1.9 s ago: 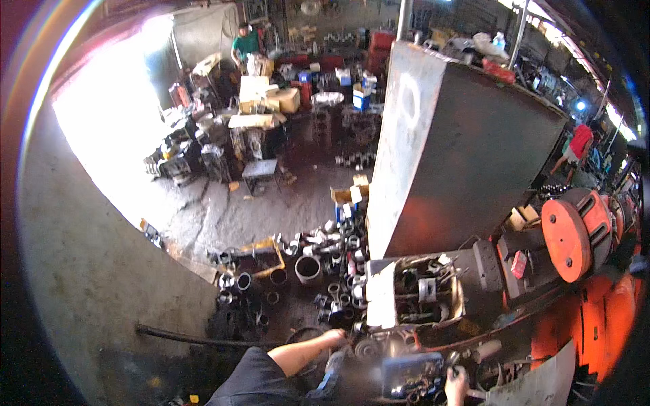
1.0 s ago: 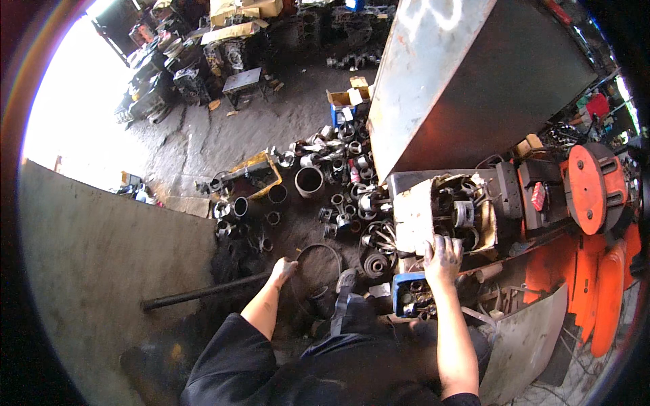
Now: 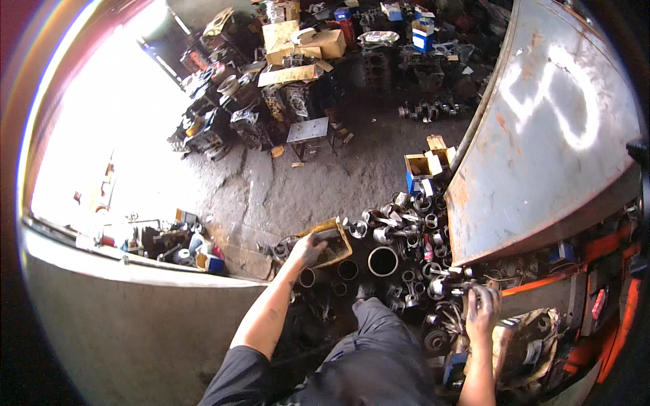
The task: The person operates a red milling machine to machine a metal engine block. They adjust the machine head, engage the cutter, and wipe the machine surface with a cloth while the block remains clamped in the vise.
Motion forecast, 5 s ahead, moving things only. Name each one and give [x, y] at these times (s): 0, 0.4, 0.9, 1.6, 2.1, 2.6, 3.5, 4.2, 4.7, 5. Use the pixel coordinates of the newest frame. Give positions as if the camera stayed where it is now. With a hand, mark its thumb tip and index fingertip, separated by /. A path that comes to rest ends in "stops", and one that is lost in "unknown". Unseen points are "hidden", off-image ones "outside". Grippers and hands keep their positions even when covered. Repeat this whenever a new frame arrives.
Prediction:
left hand: [325, 244]/[318, 236] [241, 285]/[245, 289] [290, 136]/[291, 139] [409, 97]/[410, 105] [423, 62]/[421, 64] [484, 69]/[485, 72] [537, 77]/[536, 78] [583, 92]/[583, 93] [582, 89]/[581, 90] [595, 95]/[593, 96]
right hand: [475, 295]/[477, 295] [456, 229]/[463, 230] [390, 86]/[394, 91] [410, 200]/[408, 208] [480, 102]/[481, 111] [529, 98]/[529, 106] [583, 129]/[583, 133] [595, 138]/[594, 139] [612, 136]/[611, 138] [610, 128]/[610, 131]

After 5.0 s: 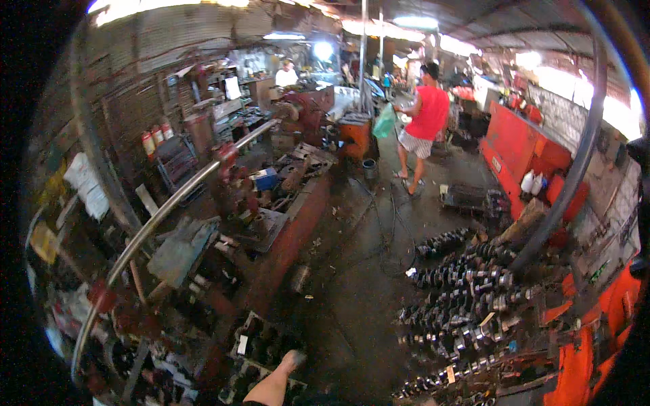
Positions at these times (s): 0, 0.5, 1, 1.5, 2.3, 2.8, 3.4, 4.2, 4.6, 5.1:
left hand: [308, 354]/[306, 359] [340, 264]/[339, 267] [345, 232]/[345, 234] [384, 169]/[383, 171] [395, 160]/[395, 161] [431, 144]/[429, 145] [448, 142]/[447, 144] [505, 103]/[505, 102] [509, 89]/[509, 88] [514, 90]/[514, 89]
right hand: [414, 389]/[414, 390] [437, 315]/[436, 321] [433, 226]/[434, 230] [439, 230]/[441, 235] [453, 163]/[452, 166] [461, 147]/[461, 150] [486, 141]/[487, 144] [514, 115]/[515, 115] [516, 105]/[517, 103] [519, 101]/[520, 102]

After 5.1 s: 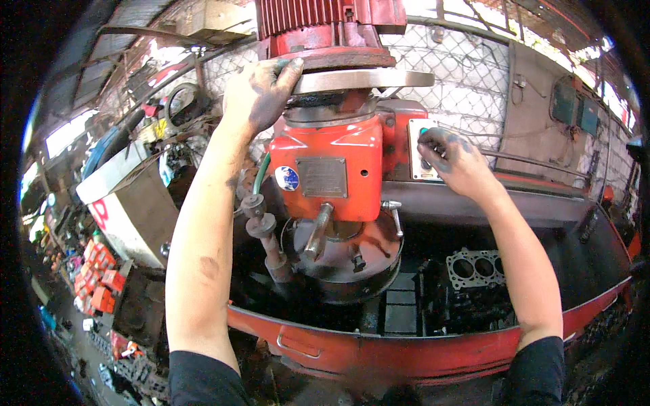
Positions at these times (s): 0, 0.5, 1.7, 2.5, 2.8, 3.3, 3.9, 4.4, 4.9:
large steel handwheel: [340, 83] [337, 81] [325, 86] [326, 83] [339, 78] stops
small steel locking lever: [395, 215] [395, 215] [395, 215] [395, 215] [397, 209] [397, 209] [391, 206] [394, 194] [397, 185]
left hand: [299, 65]/[285, 63] [297, 64]/[284, 62] [273, 77]/[263, 75] [272, 70]/[264, 69] [264, 69]/[257, 66] [247, 75]/[250, 66] [253, 68]/[252, 62] [254, 61]/[252, 58] [266, 63]/[260, 61]
right hand: [425, 152]/[428, 147] [397, 124]/[403, 126] [413, 71]/[396, 69] [403, 103]/[400, 111] [384, 211]/[402, 207] [392, 236]/[399, 216] [390, 210]/[392, 203] [396, 174]/[397, 186] [398, 167]/[404, 171]

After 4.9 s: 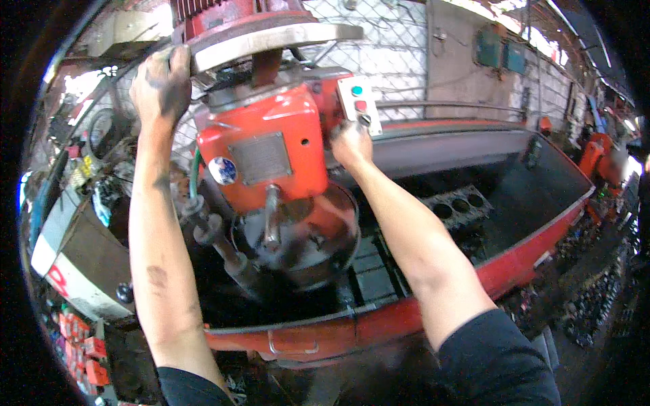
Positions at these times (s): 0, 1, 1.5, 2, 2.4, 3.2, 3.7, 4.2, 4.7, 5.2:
red milling machine head: [264, 150] [265, 149] [270, 145] [275, 141] [268, 144] [229, 150] [225, 153] [243, 144] [263, 140] [245, 146]
large steel handwheel: [264, 44] [253, 42] [271, 41] [289, 41] stops
small steel locking lever: [337, 147] [344, 161] stops
left hand: [183, 49]/[176, 50] [160, 57]/[162, 52] unknown
right hand: [333, 130]/[340, 133] [352, 106]/[356, 94] [434, 124]/[435, 101] [549, 190]/[549, 185] [554, 198]/[554, 196] stops

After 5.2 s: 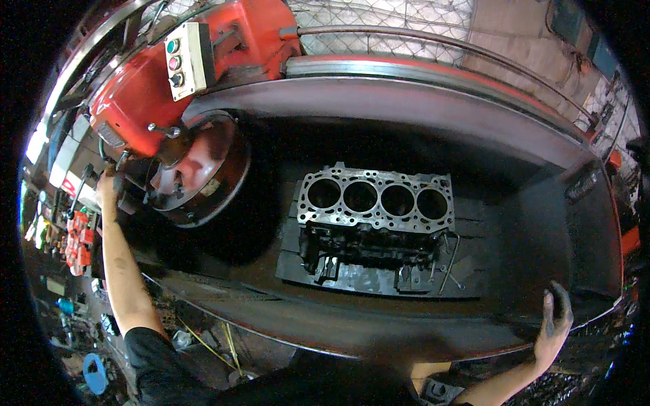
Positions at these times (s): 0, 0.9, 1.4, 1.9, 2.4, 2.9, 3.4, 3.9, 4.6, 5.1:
red milling machine head: [134, 105] [135, 104] [137, 102] [150, 95] [175, 85] [250, 66] [339, 68] [453, 84] [539, 91] [585, 128]
large steel handwheel: [89, 51] [89, 51] [97, 33] [117, 23] outside outside hidden hidden hidden hidden
small steel locking lever: [162, 130] [162, 130] [174, 129] [202, 127] [256, 122] [363, 119] [468, 147] [537, 163] hidden hidden
left hand: [117, 173]/[111, 168] [122, 169]/[114, 169] [124, 174]/[118, 172] [149, 157]/[135, 174] [168, 157]/[156, 168] [203, 160]/[187, 160] [254, 166]/[236, 179] [404, 195]/[385, 196] [566, 259]/[560, 236] [597, 262]/[592, 265]
right hand: [552, 297]/[557, 286] [576, 323]/[584, 313] [572, 330]/[578, 321] [578, 315]/[574, 315] [578, 319]/[568, 322] [565, 311]/[563, 313] [564, 325]/[557, 332] [563, 318]/[557, 325] [573, 308]/[575, 303] [577, 320]/[582, 311]

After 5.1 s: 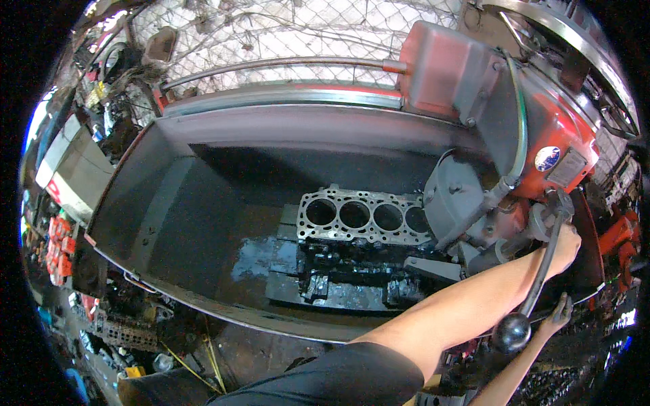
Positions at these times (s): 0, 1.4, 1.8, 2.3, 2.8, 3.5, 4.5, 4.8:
red milling machine head: [548, 142] [556, 151] [544, 137] [506, 126] [435, 115] [317, 79] [155, 97] [153, 101]
large steel handwheel: [579, 51] [573, 51] [551, 30] hidden hidden hidden hidden hidden
small steel locking lever: hidden hidden hidden hidden [514, 166] [358, 126] [163, 133] [158, 136]
left hand: [569, 246]/[565, 249] [579, 251]/[573, 251] [571, 251]/[566, 250] [529, 252]/[523, 250] [456, 255]/[450, 243] [253, 218]/[250, 209] [118, 184]/[118, 180] [117, 180]/[118, 170]
right hand: [562, 301]/[565, 294] [558, 310]/[564, 303] [570, 303]/[570, 297] [566, 298]/[568, 292] [564, 294]/[561, 297] [561, 305]/[558, 308] [557, 311]/[551, 309] [556, 308]/[551, 305]

